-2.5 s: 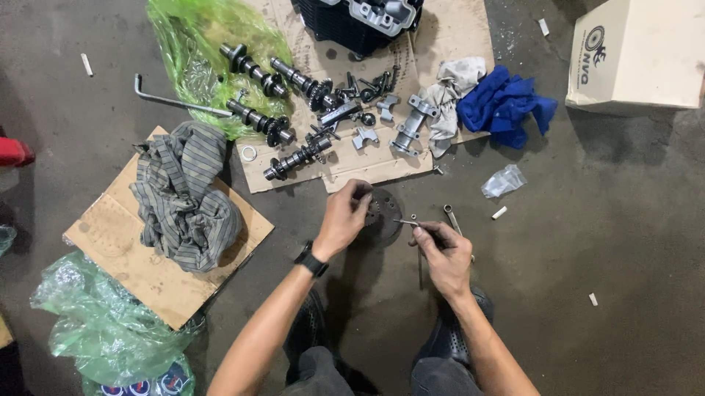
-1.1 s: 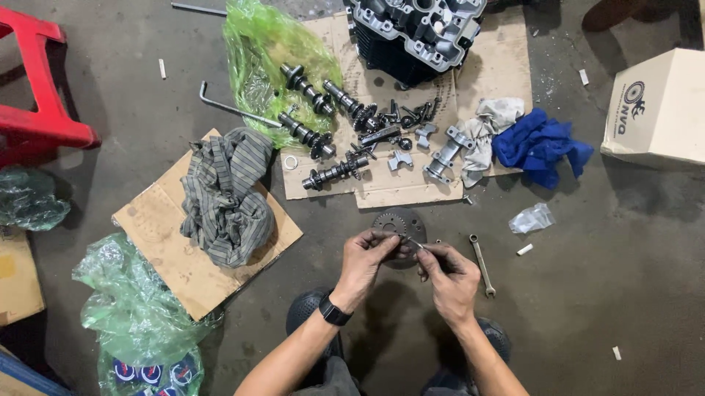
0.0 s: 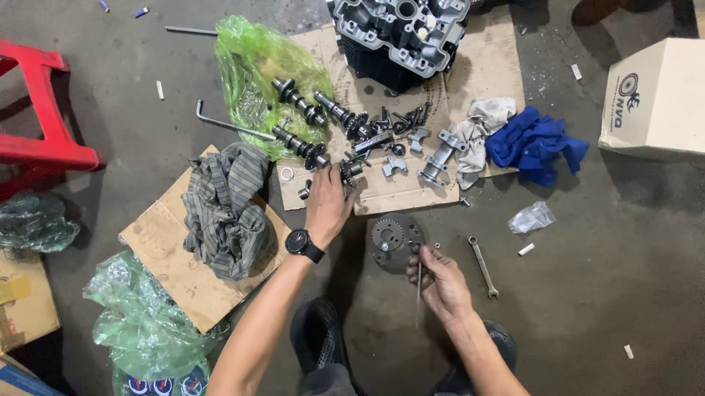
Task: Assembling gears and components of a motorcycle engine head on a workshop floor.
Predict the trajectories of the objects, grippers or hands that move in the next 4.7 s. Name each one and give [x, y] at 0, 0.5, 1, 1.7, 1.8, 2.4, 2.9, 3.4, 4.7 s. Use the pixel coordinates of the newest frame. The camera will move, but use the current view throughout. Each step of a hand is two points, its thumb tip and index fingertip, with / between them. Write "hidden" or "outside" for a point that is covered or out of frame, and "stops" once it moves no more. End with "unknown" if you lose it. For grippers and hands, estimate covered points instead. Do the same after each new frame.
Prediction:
camshaft with toothed sprocket: [333, 178] [339, 177] [384, 268] [392, 288] [393, 294] [396, 289] [397, 271] [387, 262] [418, 288]
long L-shaped hex key: [419, 282] [431, 271] [452, 282] [456, 320] [455, 334] [429, 326] [434, 308] [441, 288] hidden
small socket-head bolt: [412, 244] [411, 243] [411, 283] [413, 318] [412, 330] [394, 314] [404, 298] [407, 272] hidden
left hand: [354, 188]/[335, 162] [347, 191]/[332, 164] [397, 288]/[398, 273] [415, 299]/[407, 266] [414, 295]/[407, 267] [418, 297]/[409, 265] [407, 285]/[402, 254] [382, 263]/[383, 256] [409, 304]/[411, 276]
right hand: [427, 251]/[414, 252] [438, 251]/[426, 249] [437, 282]/[434, 269] [445, 314]/[445, 306] [445, 328]/[449, 318] [422, 323]/[423, 307] [428, 309]/[428, 292] [436, 296]/[430, 271] [432, 280]/[435, 244]

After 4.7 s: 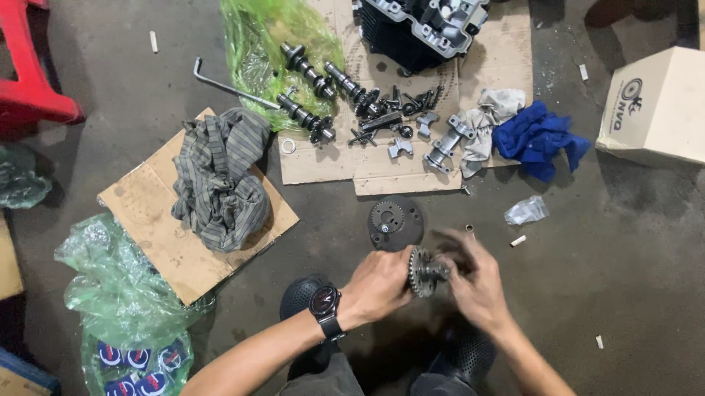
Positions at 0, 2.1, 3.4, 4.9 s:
camshaft with toothed sprocket: [414, 272] [385, 252] [419, 315] [419, 311]
left hand: [407, 286]/[411, 258] [399, 268]/[384, 233] [434, 330]/[432, 298] [437, 319]/[437, 285]
right hand: [433, 263]/[439, 228] [614, 218]/[617, 217] [415, 368]/[452, 289] [409, 354]/[437, 262]

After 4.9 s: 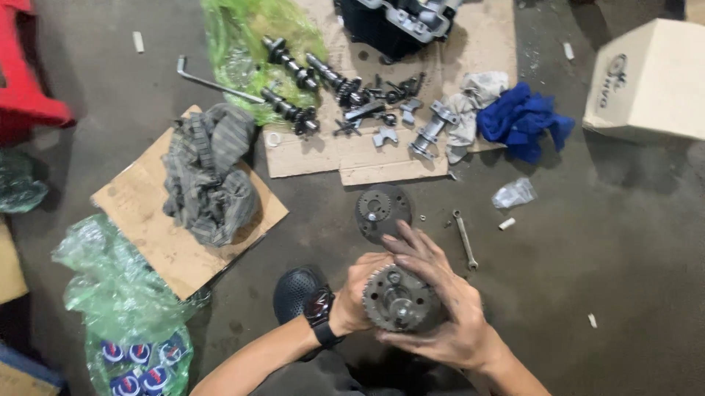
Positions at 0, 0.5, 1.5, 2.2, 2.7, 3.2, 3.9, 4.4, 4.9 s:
camshaft with toothed sprocket: [398, 298] [378, 284] [391, 278] [387, 274] [390, 272] [392, 267] [385, 253] [375, 245] [376, 246]
left hand: [417, 306]/[415, 272] [391, 294]/[404, 268] [408, 281]/[403, 262] [404, 287]/[394, 262] [412, 291]/[396, 261] [409, 285]/[398, 259] [406, 274]/[400, 252] [390, 264]/[395, 247] [403, 258]/[403, 249]
right hand: [382, 339]/[406, 248] [474, 227]/[473, 216] [492, 258]/[499, 241] [398, 319]/[400, 304] [398, 304]/[408, 290] [402, 298]/[412, 290] [399, 276]/[413, 273] [469, 238]/[469, 222] [450, 299]/[445, 281]

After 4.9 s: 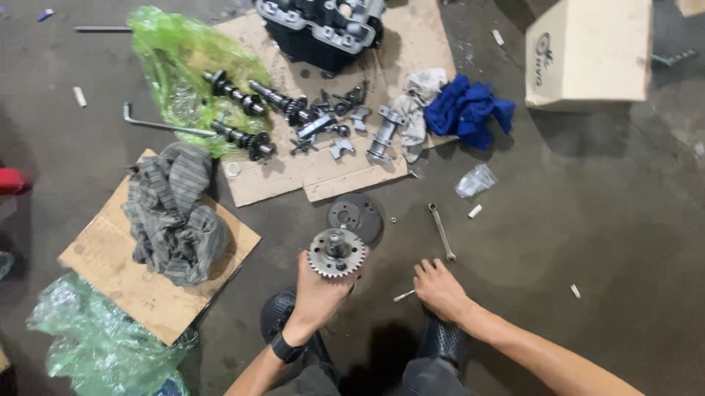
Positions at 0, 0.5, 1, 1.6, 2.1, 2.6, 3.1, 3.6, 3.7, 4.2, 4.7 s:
camshaft with toothed sprocket: [336, 253] [347, 262] [353, 266] [353, 258] [355, 269] [343, 258] [343, 263] [351, 257] [345, 251] [347, 268] [343, 248]
long L-shaped hex key: [414, 291] [453, 260] [387, 291] [403, 280] [424, 297] [405, 277] [389, 278] [404, 287] [395, 283] [387, 297] [392, 273]
left hand: [364, 260]/[362, 251] [347, 278]/[349, 245] [346, 284]/[351, 245] [338, 256]/[337, 250] [348, 280]/[346, 255] [340, 269]/[340, 249] [336, 276]/[337, 257] [332, 253]/[342, 237] [328, 249]/[334, 236] [337, 278]/[347, 253] [333, 254]/[332, 232]
right hand: [429, 291]/[422, 276] [487, 263]/[475, 238] [467, 282]/[449, 265] [462, 280]/[453, 269] [510, 317]/[482, 280] [480, 280]/[481, 272] [490, 304]/[454, 262] [481, 313]/[466, 275] [476, 299]/[462, 261] [488, 282]/[467, 247] [478, 287]/[463, 257]

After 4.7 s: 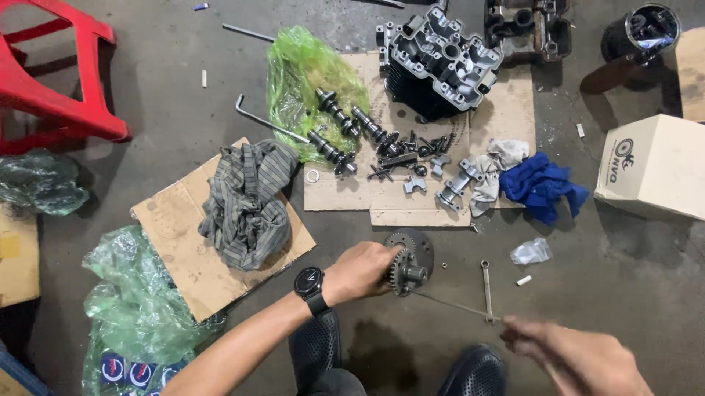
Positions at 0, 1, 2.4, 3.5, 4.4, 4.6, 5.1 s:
camshaft with toothed sprocket: [400, 272] [394, 287] [399, 271] [394, 282] [373, 265] [369, 268] [347, 219]
long L-shaped hex key: [459, 307] [463, 323] [474, 315] [455, 322] [434, 301] [426, 305] [501, 255]
left hand: [388, 274]/[393, 254] [390, 294]/[408, 278] [391, 274]/[407, 255] [383, 272]/[387, 266] [370, 258]/[369, 259] [365, 260]/[365, 259] [355, 238]/[349, 222]
right hand: [526, 349]/[514, 316] [532, 334]/[530, 308] [527, 336]/[531, 309] [511, 365]/[505, 342] [479, 329]/[483, 342] [459, 318]/[448, 335] [531, 287]/[515, 286]

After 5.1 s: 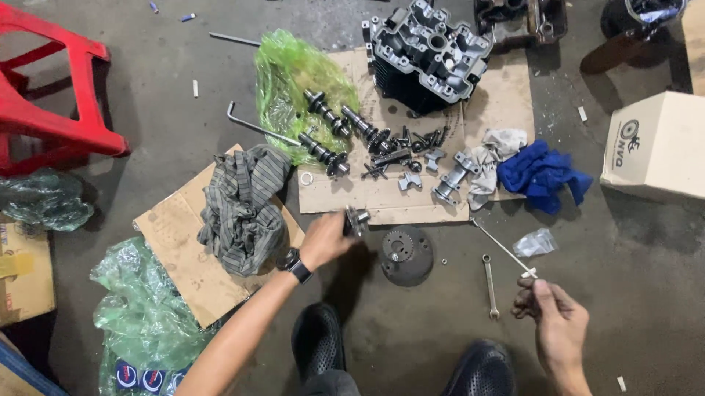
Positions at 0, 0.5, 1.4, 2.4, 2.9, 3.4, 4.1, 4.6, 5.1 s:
camshaft with toothed sprocket: [347, 222] [350, 179] [350, 184] hidden hidden hidden hidden hidden hidden
long L-shaped hex key: [508, 251] [523, 264] [507, 248] hidden hidden hidden hidden hidden hidden
dark round plate with small sprocket: [407, 255] [407, 255] [401, 260] outside hidden hidden hidden hidden hidden
left hand: [356, 241]/[349, 225] [350, 191]/[354, 176] [386, 270]/[384, 268] outside unknown
right hand: [540, 283]/[523, 282] [521, 289]/[527, 280] [486, 283]/[505, 276] outside unknown

